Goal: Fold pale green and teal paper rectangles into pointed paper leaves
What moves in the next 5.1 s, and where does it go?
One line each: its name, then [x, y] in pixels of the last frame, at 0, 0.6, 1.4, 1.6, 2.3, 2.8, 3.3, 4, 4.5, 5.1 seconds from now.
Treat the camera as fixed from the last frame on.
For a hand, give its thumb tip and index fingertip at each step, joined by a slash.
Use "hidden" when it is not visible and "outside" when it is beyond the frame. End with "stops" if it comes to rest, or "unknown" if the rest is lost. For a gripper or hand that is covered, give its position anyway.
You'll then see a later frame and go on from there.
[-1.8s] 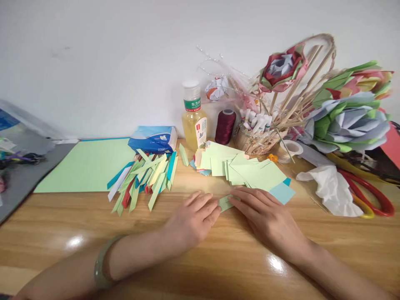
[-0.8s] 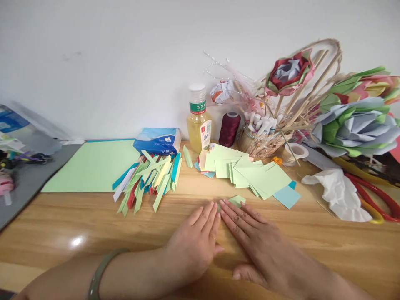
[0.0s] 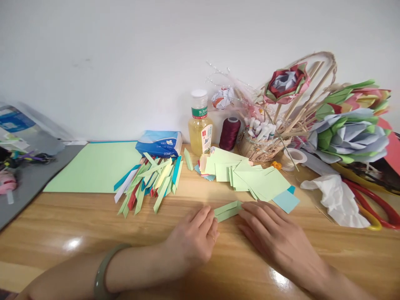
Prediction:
pale green folded paper leaf: [227, 212] [226, 219] [227, 218] [225, 218] [225, 219] [227, 219] [229, 222] [232, 229] [236, 237] [235, 226]
left hand: [217, 228]/[216, 222] [221, 221]/[217, 227] [212, 213]/[215, 218] [206, 212]/[211, 216] [206, 233]/[205, 230] [204, 218]/[205, 224] [223, 223]/[221, 221] [227, 226]/[222, 231] [224, 231]/[220, 236] [214, 220]/[215, 225]
right hand: [245, 224]/[238, 215] [239, 228]/[230, 224] [242, 211]/[238, 220] [246, 211]/[239, 217] [261, 231]/[242, 215] [262, 223]/[245, 208] [242, 230]/[233, 225] [237, 229]/[238, 239] [252, 235]/[252, 249] [259, 228]/[264, 241]

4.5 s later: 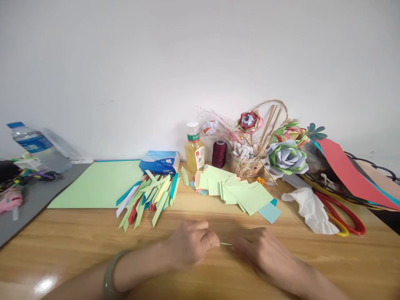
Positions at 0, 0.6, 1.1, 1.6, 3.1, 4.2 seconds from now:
pale green folded paper leaf: [225, 244] [223, 233] [224, 230] [164, 173] hidden hidden
pale green paper rectangle: [254, 198] [254, 198] [254, 198] [251, 199] [222, 214] [221, 232]
left hand: [213, 238]/[211, 245] [205, 228]/[206, 234] [205, 221]/[203, 239] [156, 176]/[154, 184] [222, 232]/[219, 216] [209, 245]/[207, 246]
right hand: [238, 241]/[239, 257] [242, 233]/[249, 247] [250, 234]/[246, 246] [254, 202]/[251, 195] [230, 221]/[219, 209] [232, 231]/[232, 238]

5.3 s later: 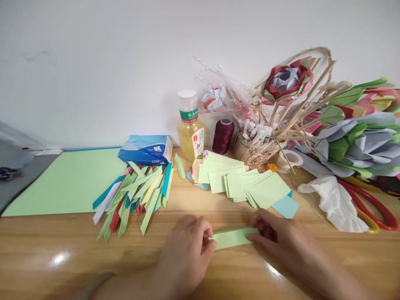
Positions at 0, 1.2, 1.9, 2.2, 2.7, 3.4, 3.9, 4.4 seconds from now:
pale green paper rectangle: [233, 238] [233, 238] [233, 236] [233, 236] [233, 235] [224, 237] [237, 235] [235, 237]
left hand: [205, 239]/[207, 240] [203, 230]/[207, 242] [204, 229]/[210, 237] [201, 235]/[210, 237] [218, 240]/[216, 238] [202, 256]/[211, 236] [205, 262]/[208, 249] [210, 250]/[221, 239]
right hand: [253, 233]/[255, 233] [255, 233]/[265, 240] [254, 232]/[265, 241] [256, 231]/[262, 240] [255, 229]/[259, 237] outside/[238, 239] outside/[221, 243] outside/[254, 243]

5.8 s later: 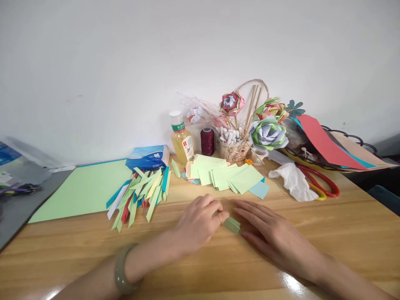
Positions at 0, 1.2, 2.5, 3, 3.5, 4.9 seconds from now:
pale green paper rectangle: [230, 223] [213, 206] [208, 204] [209, 204] [209, 203] [218, 228]
left hand: [216, 216]/[226, 215] [205, 227]/[202, 230] [200, 236]/[206, 230] [204, 231]/[207, 225] [202, 233]/[208, 222] [203, 215]/[207, 210]
right hand: [246, 228]/[231, 210] [219, 221]/[217, 227] [215, 213]/[217, 222] [215, 215]/[217, 222] [216, 219]/[211, 223] [221, 218]/[221, 227]

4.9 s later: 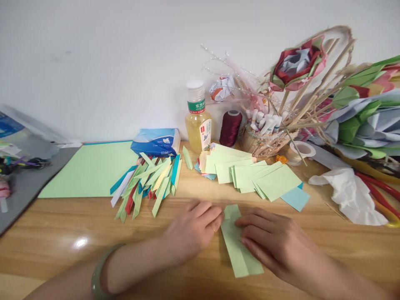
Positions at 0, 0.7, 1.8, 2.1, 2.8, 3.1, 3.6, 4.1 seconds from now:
pale green paper rectangle: [239, 243] [246, 246] stops
left hand: [219, 222]/[224, 216] [221, 228]/[229, 222] [221, 224]/[226, 223] [220, 224]/[226, 223] [225, 227]/[226, 224] [226, 227]/[224, 225] [223, 228]/[230, 222] [218, 226]/[230, 222]
right hand: [246, 234]/[243, 242] [241, 215]/[232, 209] [243, 225]/[230, 219] [245, 223]/[230, 216] [246, 227]/[233, 221] [246, 228]/[235, 224] [243, 226]/[230, 222] [267, 243]/[260, 251]

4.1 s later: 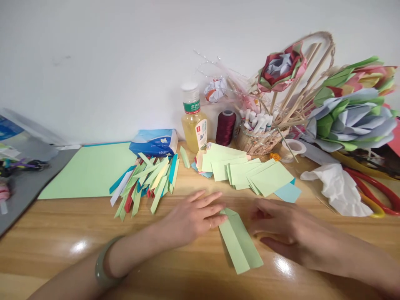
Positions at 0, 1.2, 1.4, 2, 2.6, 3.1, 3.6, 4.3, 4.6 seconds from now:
pale green paper rectangle: [240, 241] [234, 208] [234, 207] [233, 207] [233, 207] [233, 207] [233, 208] [244, 239] [244, 239]
left hand: [214, 221]/[226, 217] [221, 232]/[225, 229] [221, 231]/[222, 234] [223, 228]/[223, 233] [224, 228]/[225, 232] [227, 227]/[226, 229] [231, 229]/[226, 229] [223, 227]/[223, 226] [222, 227]/[226, 226]
right hand: [260, 235]/[254, 242] [241, 221]/[243, 232] [241, 217]/[244, 228] [240, 219]/[243, 228] [242, 218]/[246, 227] [242, 217]/[245, 227] [245, 216]/[242, 221] [242, 219]/[240, 228] [239, 213]/[235, 215]

